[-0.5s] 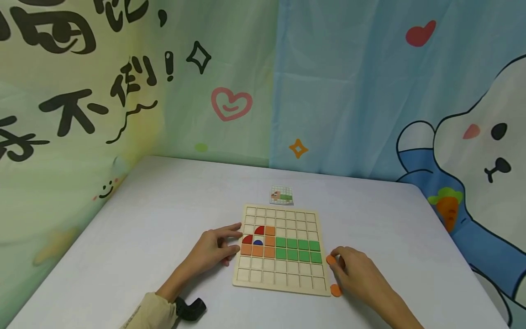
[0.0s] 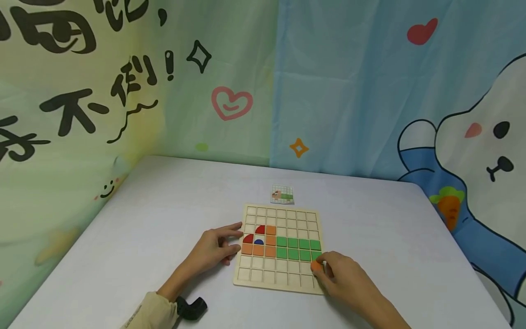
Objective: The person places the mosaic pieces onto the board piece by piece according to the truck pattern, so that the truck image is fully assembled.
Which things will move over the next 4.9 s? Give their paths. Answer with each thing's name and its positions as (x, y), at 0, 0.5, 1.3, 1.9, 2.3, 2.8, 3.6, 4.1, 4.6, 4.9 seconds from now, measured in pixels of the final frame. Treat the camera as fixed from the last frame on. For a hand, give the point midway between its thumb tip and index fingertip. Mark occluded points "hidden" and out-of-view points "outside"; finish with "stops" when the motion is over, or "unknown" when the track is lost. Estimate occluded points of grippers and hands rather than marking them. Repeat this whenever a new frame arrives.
orange round mosaic piece: hidden hidden hidden (336, 288) (337, 289) (335, 282) (284, 266) (267, 262) (259, 261) (258, 261)
right hand: (318, 263) (309, 265) (315, 268) (337, 286) (338, 289) (336, 281) (288, 264) (271, 258) (265, 258) (264, 259)

